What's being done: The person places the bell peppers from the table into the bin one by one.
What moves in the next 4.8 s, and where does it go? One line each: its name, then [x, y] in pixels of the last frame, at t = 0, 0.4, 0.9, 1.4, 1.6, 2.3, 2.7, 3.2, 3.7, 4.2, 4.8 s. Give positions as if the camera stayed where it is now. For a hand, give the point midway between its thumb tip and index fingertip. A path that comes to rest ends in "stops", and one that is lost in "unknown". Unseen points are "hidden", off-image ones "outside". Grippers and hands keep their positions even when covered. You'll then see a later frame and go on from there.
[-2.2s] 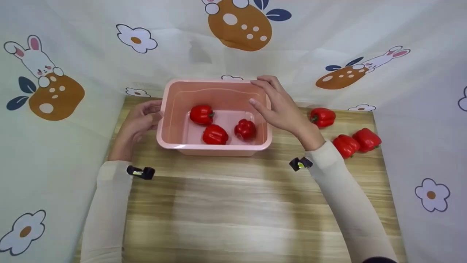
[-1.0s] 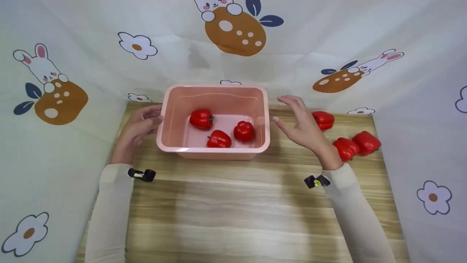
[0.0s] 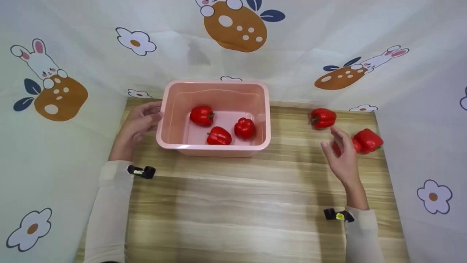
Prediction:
red bell pepper: [346, 146] [346, 146] [346, 146] [346, 146] [346, 146] [345, 146] [342, 144] [340, 142] [337, 142] [329, 137] [316, 125]
right hand: [324, 137] [346, 152] [356, 163] unknown

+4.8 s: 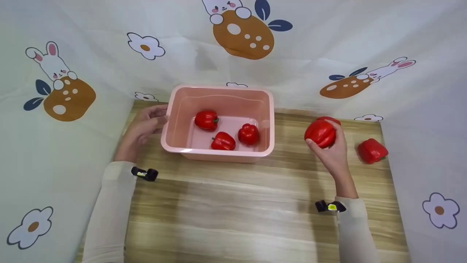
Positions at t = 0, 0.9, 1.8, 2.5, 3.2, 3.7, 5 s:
red bell pepper: [320, 134] [297, 120] [273, 114] [263, 104] [247, 109] [235, 120] [235, 120]
right hand: [313, 133] [290, 120] [265, 115] [252, 106] [235, 113] [232, 110] [270, 114]

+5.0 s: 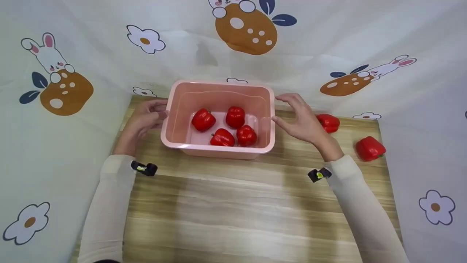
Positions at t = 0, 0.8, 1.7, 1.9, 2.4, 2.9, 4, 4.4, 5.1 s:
right hand: [271, 110] [305, 113] [328, 123] [333, 126] [337, 134] [339, 141] [332, 133] [331, 129] [325, 122]

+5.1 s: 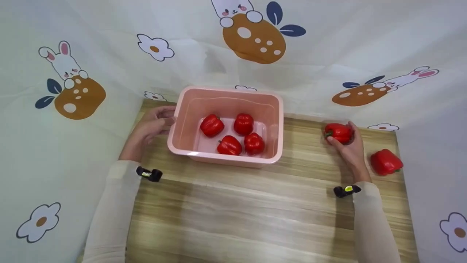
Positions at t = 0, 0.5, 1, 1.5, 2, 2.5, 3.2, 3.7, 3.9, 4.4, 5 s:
red bell pepper: [339, 133] [337, 132] [337, 132] [338, 134] [339, 129] [337, 125] [320, 119] [317, 119] [314, 120] [306, 119] [293, 117]
right hand: [337, 132] [335, 130] [330, 130] [331, 132] [331, 127] [328, 123] [310, 117] [305, 118] [303, 120] [295, 119] [281, 117]

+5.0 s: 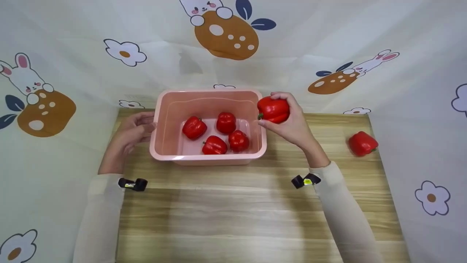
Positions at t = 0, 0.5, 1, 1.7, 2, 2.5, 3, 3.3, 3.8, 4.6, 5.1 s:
red bell pepper: [274, 110] [264, 107] [254, 105] [243, 108] [241, 111] [238, 122] stops
right hand: [262, 111] [253, 109] [242, 108] [231, 114] [229, 117] [228, 109] [246, 109] [265, 109] [291, 116] [317, 133] [325, 141]

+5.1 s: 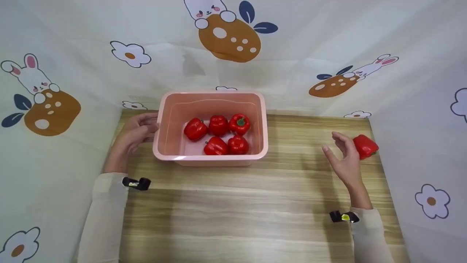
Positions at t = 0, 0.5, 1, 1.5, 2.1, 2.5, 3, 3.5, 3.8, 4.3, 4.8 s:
red bell pepper: [365, 147] [365, 147] [365, 147] [365, 147] [365, 147] [365, 147] [363, 144] [360, 143] [359, 142] [355, 139] [349, 136]
right hand: [326, 143] [336, 151] [354, 159] [372, 167] [371, 163] [367, 157] [365, 149] [360, 142] [355, 139] [352, 137] [344, 134]

